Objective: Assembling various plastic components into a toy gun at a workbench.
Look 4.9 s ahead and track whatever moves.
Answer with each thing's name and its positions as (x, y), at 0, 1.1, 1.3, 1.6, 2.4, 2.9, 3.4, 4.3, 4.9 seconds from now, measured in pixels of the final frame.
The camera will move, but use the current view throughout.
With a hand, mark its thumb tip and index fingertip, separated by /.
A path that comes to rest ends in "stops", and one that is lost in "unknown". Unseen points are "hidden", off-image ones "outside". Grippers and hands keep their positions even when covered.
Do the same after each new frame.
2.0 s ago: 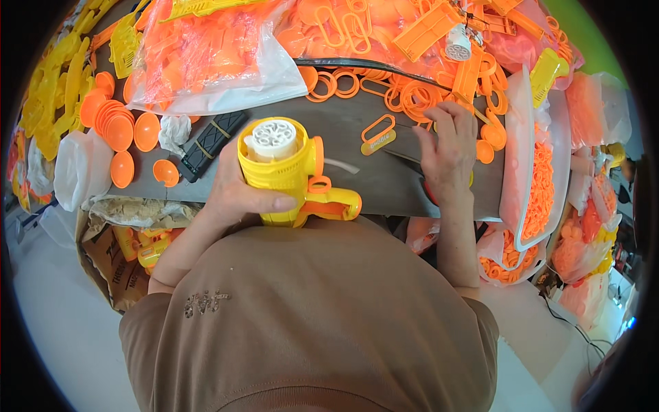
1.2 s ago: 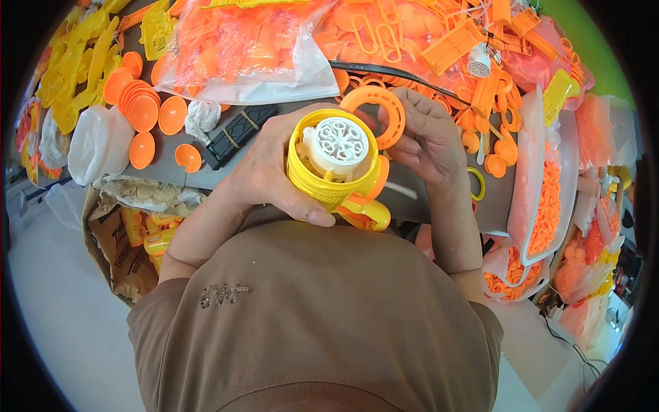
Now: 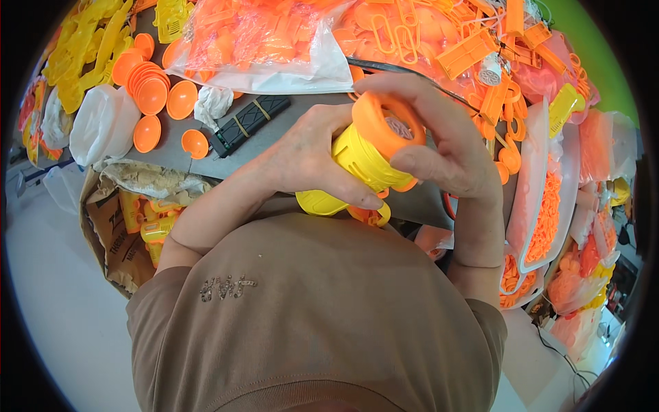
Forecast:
yellow toy bubble gun: (360, 160) (343, 178) (341, 178) (340, 176) (349, 138) (341, 138) (335, 133) (333, 142) (323, 223)
orange nozzle ring: (391, 124) (357, 136) (356, 137) (355, 138) (431, 111) (412, 115) (410, 111) (423, 139) (402, 250)
orange dome cap: (147, 134) (147, 134) (147, 134) (147, 134) (147, 134) (147, 134) (158, 123) (258, 135) (267, 219)
left hand: (377, 204)/(396, 142) (363, 186)/(364, 113) (357, 189)/(362, 116) (359, 181)/(356, 120) (331, 150)/(319, 98) (256, 138)/(255, 98) (151, 121)/(140, 127) (264, 150)/(269, 87) (290, 132)/(349, 162)
right hand: (404, 154)/(378, 79) (378, 157)/(349, 121) (368, 167)/(370, 126) (361, 168)/(371, 134) (442, 112)/(411, 85) (426, 113)/(395, 95) (420, 106)/(387, 91) (433, 148)/(410, 107) (381, 259)/(379, 216)

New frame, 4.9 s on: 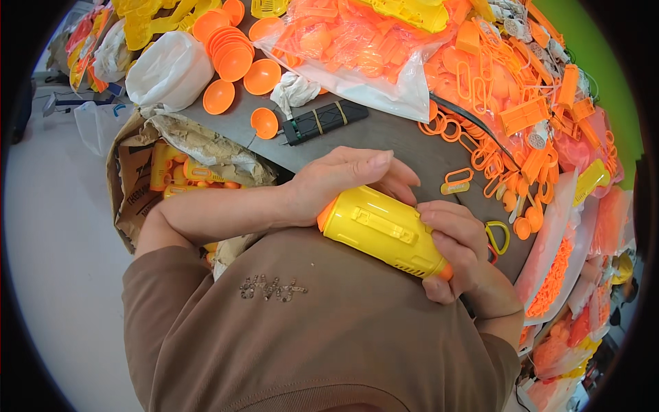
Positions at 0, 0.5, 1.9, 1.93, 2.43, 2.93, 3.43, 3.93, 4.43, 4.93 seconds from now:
yellow toy bubble gun: (381, 232) (402, 171) (390, 175) (390, 175) (392, 166) (389, 162) (399, 166) (403, 162) (394, 160) (398, 158)
orange nozzle ring: (445, 270) (473, 185) (457, 178) (457, 179) (446, 159) (440, 163) (448, 179) (456, 174) (455, 169) (454, 163)
orange dome cap: (325, 215) (335, 156) (322, 173) (320, 174) hidden hidden hidden (357, 150) hidden hidden
small orange sight piece: hidden hidden (392, 129) (394, 133) (393, 137) (390, 134) (404, 141) (408, 136) hidden hidden
orange oval trim loop: (481, 95) (481, 95) (481, 95) (481, 95) (481, 95) (481, 95) (481, 95) (506, 101) (394, 160) (383, 151)
left hand: (379, 143)/(411, 184) (358, 82)/(399, 126) (380, 127)/(389, 112) (383, 133)/(395, 116) (379, 188)/(397, 125) (374, 186)/(388, 128) (383, 188)/(387, 137) (389, 183)/(385, 121) (389, 182)/(389, 130) (376, 158)/(384, 133)
right hand: (421, 277)/(432, 236) (480, 196)/(474, 144) (437, 183)/(439, 143) (436, 184)/(438, 143) (431, 147)/(423, 136) (427, 150)/(429, 142) (483, 109)/(495, 103) (508, 107)/(512, 100) (410, 160)/(406, 154) (395, 171)/(397, 164)

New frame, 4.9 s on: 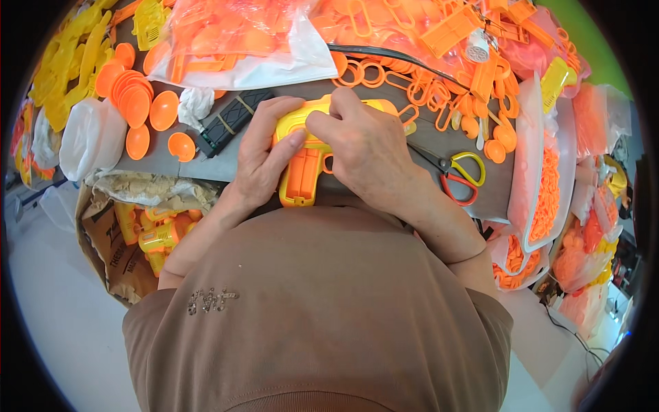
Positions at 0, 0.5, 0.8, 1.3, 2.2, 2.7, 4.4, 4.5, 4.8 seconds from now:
orange nozzle ring: (388, 109) (392, 114) (394, 127) (382, 115) hidden hidden (384, 116) stops
small orange sight piece: hidden hidden (334, 101) (322, 94) hidden hidden hidden hidden hidden
orange oval trim loop: (301, 126) (313, 135) (322, 132) (311, 129) hidden hidden (310, 124) stops
yellow Bubble label: (409, 129) (409, 129) (409, 129) (392, 143) (344, 112) (313, 105) (291, 156) (291, 156) (297, 155)
yellow Bubble label: hidden hidden hidden hidden hidden (312, 135) (288, 194) (289, 194) (294, 192)
left hand: (299, 135)/(300, 106) (306, 138)/(309, 109) (296, 133)/(299, 100) (287, 135)/(284, 103) (336, 113)/(338, 117) (310, 107)/(309, 112) (294, 152)/(288, 154) (294, 152)/(288, 153) (300, 151)/(291, 153)
right hand: (322, 141)/(322, 133) (342, 142)/(329, 127) (423, 134)/(426, 122) (406, 136)/(414, 131) (373, 115)/(370, 93) (350, 100)/(353, 104) (453, 255)/(462, 262) (454, 255)/(462, 261) unknown

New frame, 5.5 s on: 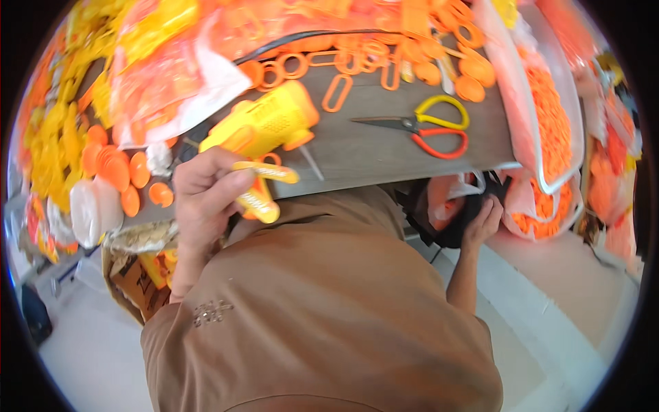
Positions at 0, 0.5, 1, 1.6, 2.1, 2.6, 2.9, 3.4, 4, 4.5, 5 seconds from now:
yellow toy bubble gun: (257, 126) (257, 126) (257, 126) (251, 136) (251, 141) (255, 141) (255, 141) (258, 130) (272, 118) (278, 121) (262, 130)
orange dome cap: hidden (204, 158) (204, 158) (204, 158) (207, 161) (213, 164) (214, 164) (208, 159) (306, 93) (313, 99) (300, 106)
orange oval trim loop: (237, 140) (237, 140) (237, 140) (237, 144) (240, 147) (245, 149) (247, 149) (239, 142) hidden hidden hidden
orange oval trim loop: (337, 93) (337, 93) (337, 93) (337, 93) (337, 93) (337, 93) (337, 93) (337, 93) (337, 93) (331, 76) (292, 116)
yellow Bubble label: (268, 171) (252, 173) (249, 129) (243, 139) (236, 148) (248, 147) (250, 147) (239, 142) hidden hidden hidden
yellow Bubble label: (259, 205) (258, 207) (231, 200) (241, 196) (242, 199) (250, 195) (251, 194) (246, 166) (158, 183) (205, 176) (258, 170)
left hand: (244, 171)/(248, 172) (242, 176)/(252, 176) (218, 185)/(225, 178) (234, 203)/(220, 201) (237, 199)/(224, 201) (230, 196)/(226, 197) (231, 195)/(228, 196) (244, 180)/(238, 179) (159, 188)/(165, 188) (266, 172)/(252, 168) (251, 178)/(237, 172)
right hand: (486, 202)/(488, 198) (287, 184)/(264, 165) (283, 128)/(255, 115) (277, 135)/(226, 113) (259, 148)/(225, 116) (285, 149)/(252, 127) (289, 150)/(255, 129) (290, 126)/(295, 74) (219, 193)/(200, 178) (341, 102)/(341, 91) (327, 98)/(318, 94)

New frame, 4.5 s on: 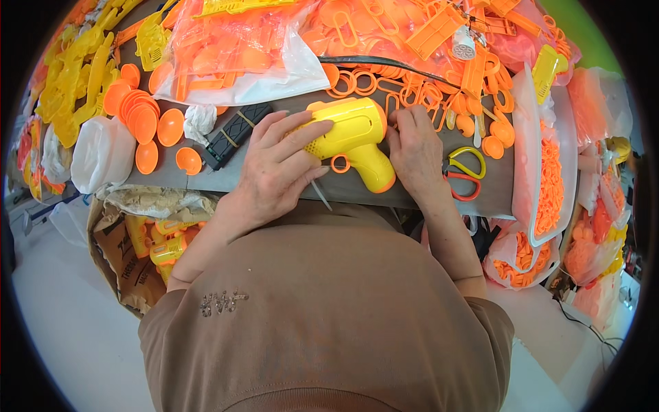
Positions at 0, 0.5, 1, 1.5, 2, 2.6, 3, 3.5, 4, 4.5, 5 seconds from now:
yellow toy bubble gun: (342, 128) (331, 132) (327, 132) (326, 132) (326, 132) (330, 132) stops
orange oval trim loop: (392, 104) (366, 130) (336, 131) stops
yellow Bubble label: (264, 156) (316, 167) (326, 172) (325, 173) (326, 174) (343, 148) (351, 148) (389, 119) (351, 131) (348, 130) (343, 131)
left hand: (318, 171)/(309, 163) (306, 172)/(296, 162) (313, 174)/(301, 165) (310, 172)/(303, 172) (310, 175)/(304, 172) (328, 152)/(323, 161) (334, 159)/(327, 153) (305, 165)/(323, 143) (305, 165)/(323, 143) (305, 165)/(324, 143) (304, 167)/(329, 140)
right hand: (391, 129)/(396, 119) (401, 126)/(393, 119) (361, 118)/(365, 120) (346, 142)/(361, 123) (348, 141)/(361, 119) (358, 171)/(373, 139) (377, 153)/(385, 134) (401, 126)/(404, 106) (369, 136)/(370, 113) stops

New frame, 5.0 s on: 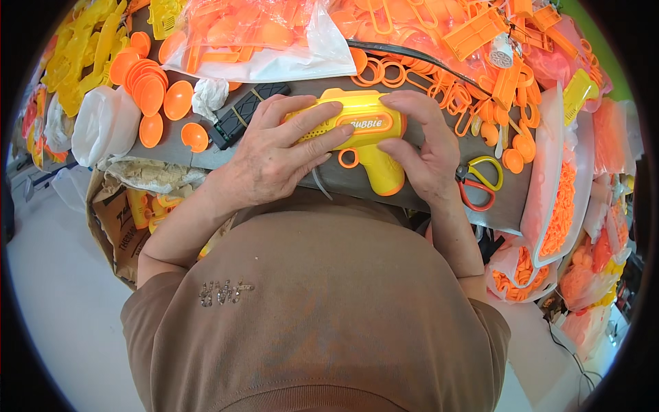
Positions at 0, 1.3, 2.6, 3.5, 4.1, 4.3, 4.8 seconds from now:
yellow toy bubble gun: (352, 121) (374, 131) (152, 211) hidden hidden hidden hidden
orange dome cap: (403, 123) (419, 116) hidden hidden hidden hidden hidden
orange oval trim loop: (364, 123) (379, 139) hidden hidden hidden hidden hidden
yellow Bubble label: (364, 123) (379, 139) hidden hidden hidden hidden hidden
yellow gun shell half: hidden outside outside outside (358, 126) (355, 108) (364, 112)
orange rectangular battery compartment: (475, 34) (475, 34) (475, 34) (475, 34) (475, 34) (475, 34) (452, 5)
left hand: (317, 155)/(349, 132) (347, 155)/(356, 86) (148, 231)/(133, 230) (109, 176)/(102, 173) (317, 116)/(337, 87) (314, 95)/(338, 70) (309, 77)/(320, 54)
right hand: (388, 132)/(392, 105) (399, 137)/(408, 86) (328, 146)/(311, 111) outside (353, 156)/(359, 150) (398, 127)/(400, 112) (494, 22)/outside

